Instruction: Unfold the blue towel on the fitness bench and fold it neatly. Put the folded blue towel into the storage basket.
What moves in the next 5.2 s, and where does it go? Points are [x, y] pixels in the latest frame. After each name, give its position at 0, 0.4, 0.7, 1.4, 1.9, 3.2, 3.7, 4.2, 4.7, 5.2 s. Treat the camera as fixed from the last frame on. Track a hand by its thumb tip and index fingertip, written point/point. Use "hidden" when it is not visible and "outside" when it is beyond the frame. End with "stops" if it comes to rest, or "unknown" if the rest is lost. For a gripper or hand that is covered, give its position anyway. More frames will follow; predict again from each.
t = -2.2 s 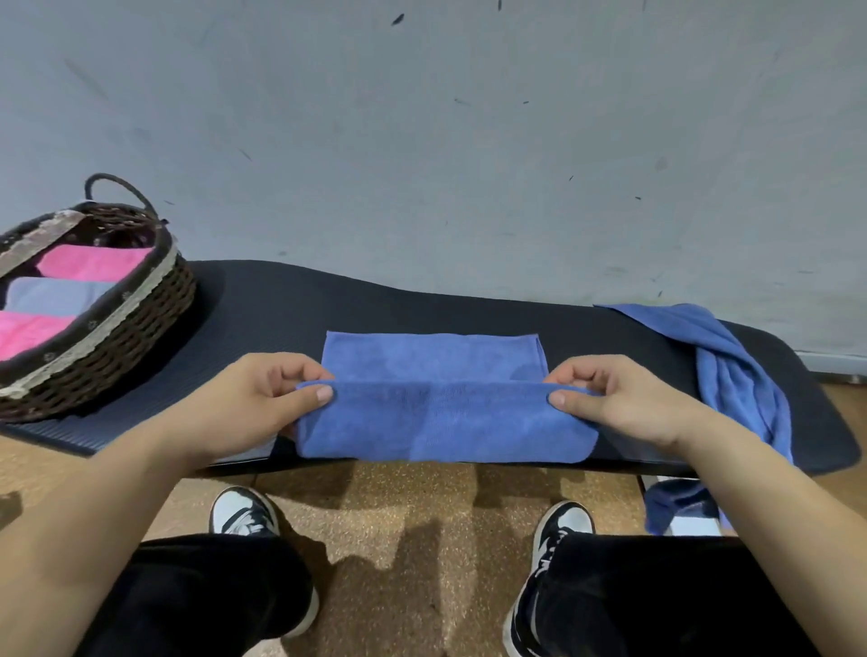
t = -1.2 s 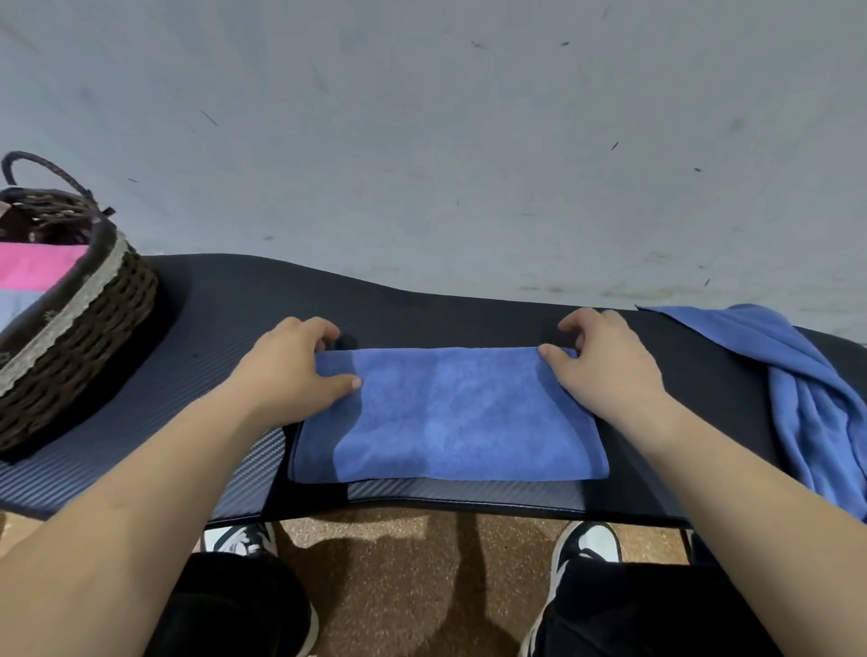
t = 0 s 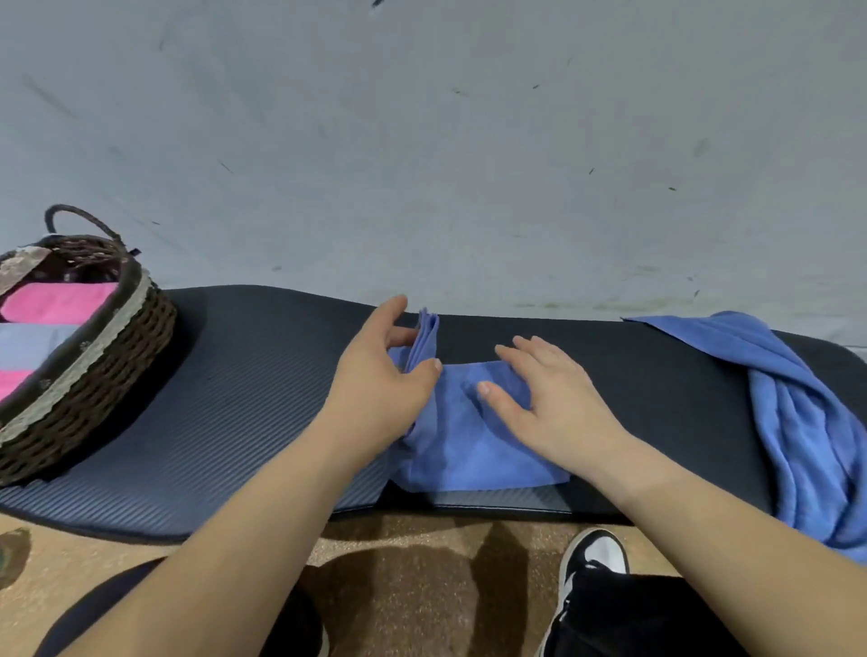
blue towel: [467, 424] [485, 421] [491, 426] [497, 420] [485, 422] [494, 421] [477, 410] [322, 412] [98, 305] [95, 274]
left hand: [432, 357]/[404, 294] [537, 397]/[508, 327] [485, 408]/[484, 359] [499, 447]/[485, 371] [460, 403]/[429, 377] [523, 437]/[508, 367] [469, 437]/[450, 401] [198, 509]/[200, 454] outside outside
right hand: [486, 386]/[497, 353] [537, 375]/[545, 400] [505, 388]/[536, 401] [524, 387]/[552, 379] [500, 440]/[506, 362] [517, 376]/[512, 341] [513, 416]/[492, 350] [307, 426]/[315, 410] [16, 319]/[77, 312] [20, 269]/[42, 272]

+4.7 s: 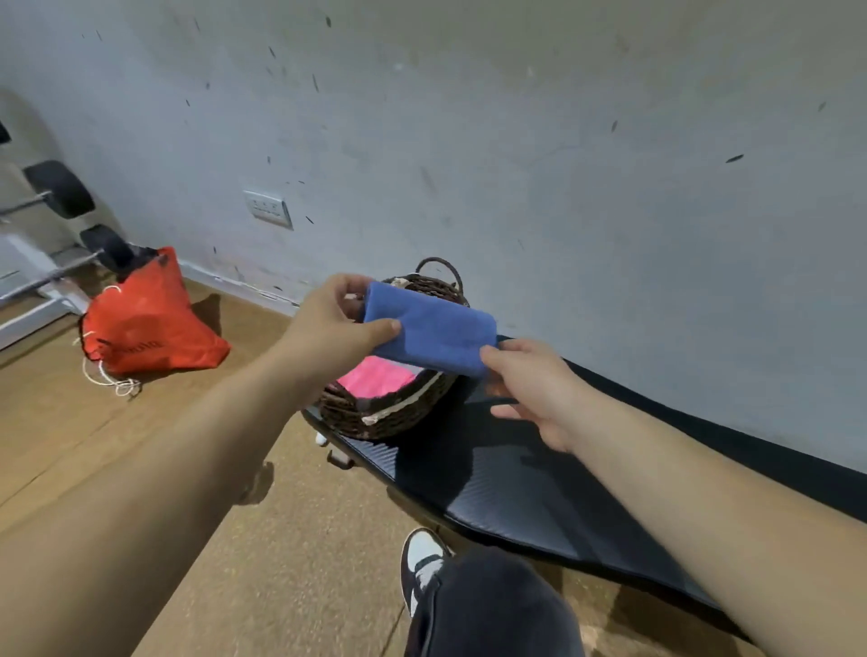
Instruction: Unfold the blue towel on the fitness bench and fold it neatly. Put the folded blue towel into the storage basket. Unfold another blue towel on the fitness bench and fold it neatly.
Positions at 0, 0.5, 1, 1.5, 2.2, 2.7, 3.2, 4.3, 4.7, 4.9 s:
blue towel: [429, 329] [402, 297] [427, 337] [384, 322] stops
left hand: [394, 325]/[378, 293] [369, 285]/[374, 282] [422, 332]/[418, 309] [484, 338]/[484, 317] outside outside outside [718, 394]/[743, 403] [732, 405]/[709, 414] [608, 411]/[627, 425]
right hand: [480, 345]/[484, 344] [465, 309]/[463, 311] [469, 320]/[461, 326] [552, 348]/[541, 358] outside outside outside outside outside outside

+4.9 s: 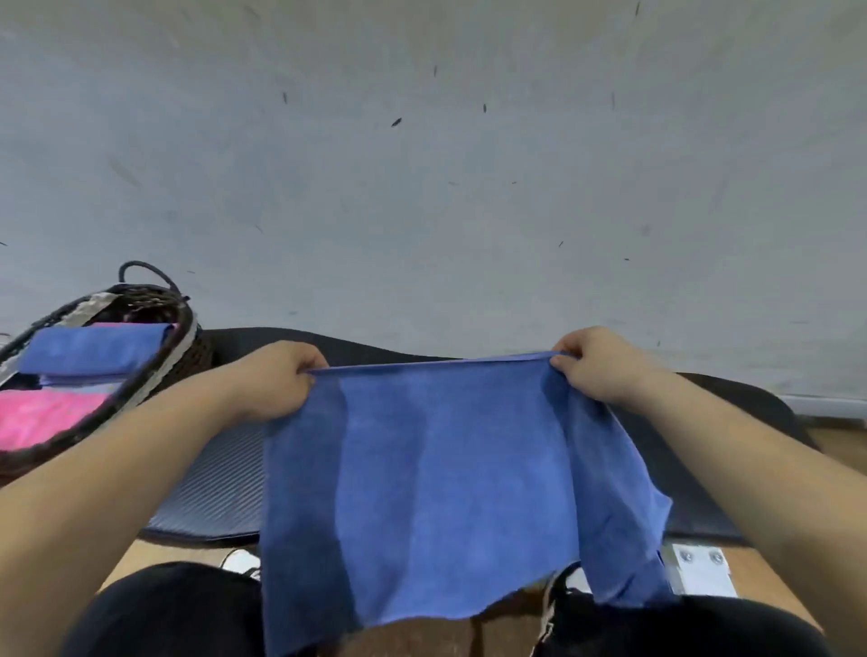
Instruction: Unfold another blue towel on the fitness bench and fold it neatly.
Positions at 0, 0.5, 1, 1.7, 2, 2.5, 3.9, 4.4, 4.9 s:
blue towel: [454, 481] [429, 439] [419, 432] [404, 420] [430, 413] [513, 442] [486, 453] [491, 421] [495, 416]
left hand: [306, 379]/[323, 387] [313, 363]/[323, 338] [396, 436]/[370, 390] [485, 402]/[482, 392] [534, 447]/[556, 445] [584, 360]/[583, 341] [578, 484]/[558, 447] [618, 418]/[607, 411] [605, 387]/[614, 388]
right hand: [559, 361]/[556, 373] [507, 363]/[503, 345] [426, 472]/[456, 411] [542, 459]/[577, 478] [567, 480]/[569, 483] [674, 386]/[685, 362] [682, 544]/[678, 550] [644, 451]/[667, 465] [650, 457]/[662, 455]

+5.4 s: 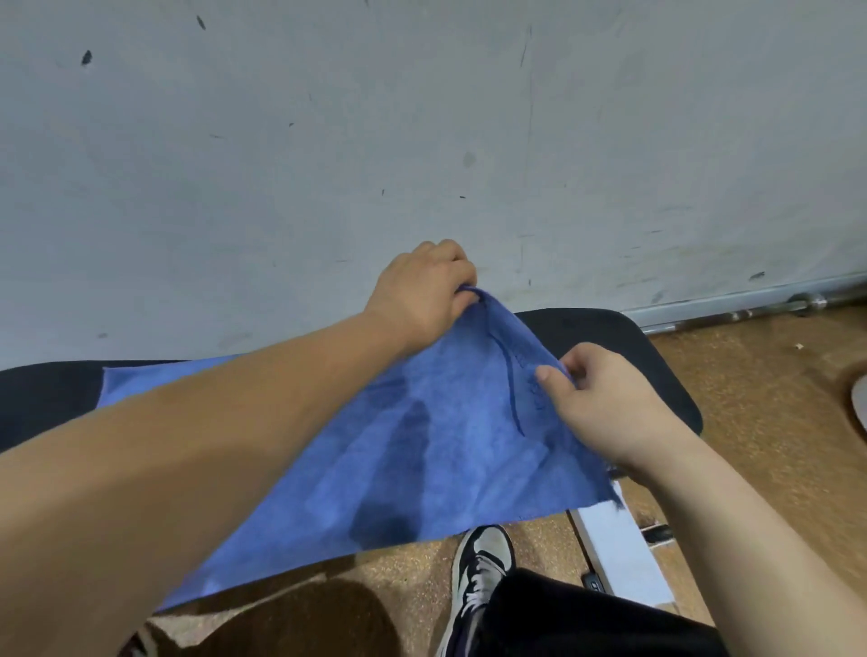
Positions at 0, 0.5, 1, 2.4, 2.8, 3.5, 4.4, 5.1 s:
blue towel: [379, 454] [173, 491] [174, 496] [192, 495] [146, 495] [188, 491] [244, 460] [250, 437]
left hand: [470, 289]/[467, 287] [146, 334]/[182, 329] [59, 419]/[80, 401] [74, 550]/[17, 580] [15, 560]/outside [43, 554]/outside [187, 452]/[179, 396] [208, 500]/[234, 428]
right hand: [543, 366]/[563, 388] [152, 430]/[181, 444] [110, 433]/[135, 429] [140, 379]/[145, 378] [99, 338]/[100, 336] [131, 363]/[139, 353] [283, 454]/[355, 399] [269, 475]/[289, 408]

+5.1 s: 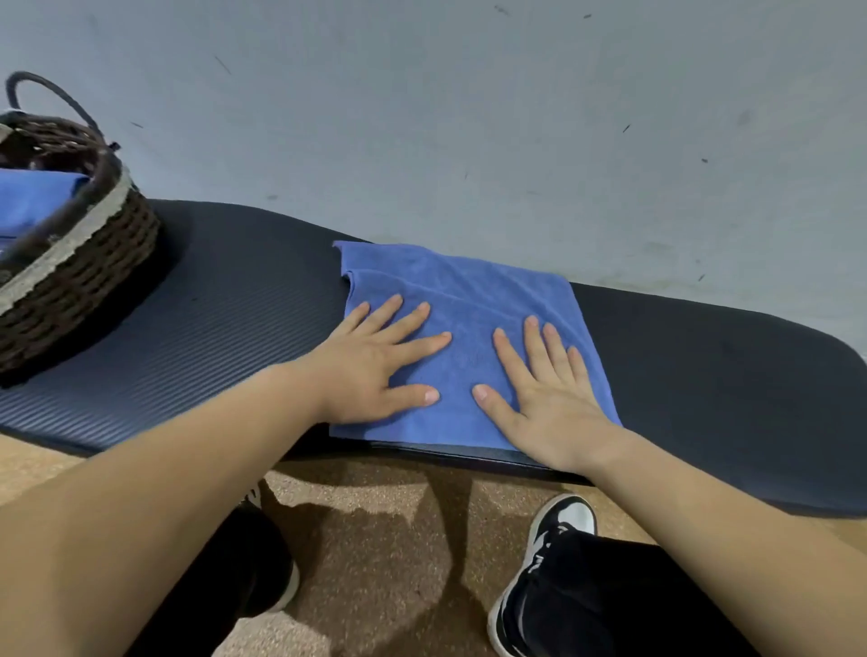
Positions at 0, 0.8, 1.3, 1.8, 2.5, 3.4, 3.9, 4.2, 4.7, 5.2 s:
blue towel: [467, 345] [470, 363] [460, 410] [456, 390] [449, 384] [497, 378] [522, 390] [514, 380] [524, 383] [514, 377]
left hand: [435, 393]/[448, 331] [384, 446]/[373, 447] [334, 431]/[320, 430] [353, 315]/[339, 313] [356, 352]/[336, 341] [480, 278]/[456, 289] [540, 333]/[551, 317] [490, 357]/[482, 310] [524, 412]/[515, 336] [491, 361]/[469, 319]
right hand: [480, 388]/[499, 329] [517, 488]/[529, 443] [613, 473]/[601, 485] [580, 338]/[579, 357] [541, 341]/[544, 315] [565, 329]/[548, 347] [546, 354]/[558, 371] [537, 356]/[560, 390] [542, 361]/[560, 300] [538, 424]/[542, 326]

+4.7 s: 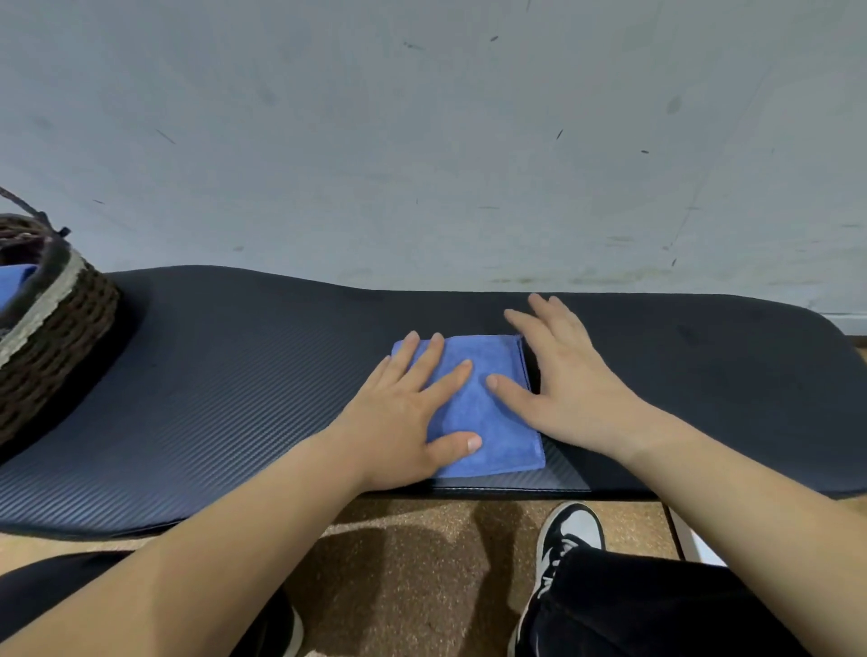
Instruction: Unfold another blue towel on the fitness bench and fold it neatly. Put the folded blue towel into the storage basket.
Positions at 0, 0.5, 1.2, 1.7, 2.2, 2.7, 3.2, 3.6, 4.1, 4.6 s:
blue towel: [477, 405] [466, 401] [444, 400] [460, 407] [439, 412] [318, 404] outside outside outside outside
left hand: [475, 437]/[466, 358] [439, 388]/[416, 349] [441, 382]/[443, 370] [484, 433]/[468, 351] [449, 431]/[406, 412] [296, 460]/[292, 412] outside outside outside outside
right hand: [491, 381]/[506, 316] [492, 447]/[492, 345] [467, 431]/[471, 344] [479, 364]/[477, 329] [468, 373]/[458, 353] [368, 373]/[346, 348] [132, 359]/[155, 324] outside outside outside

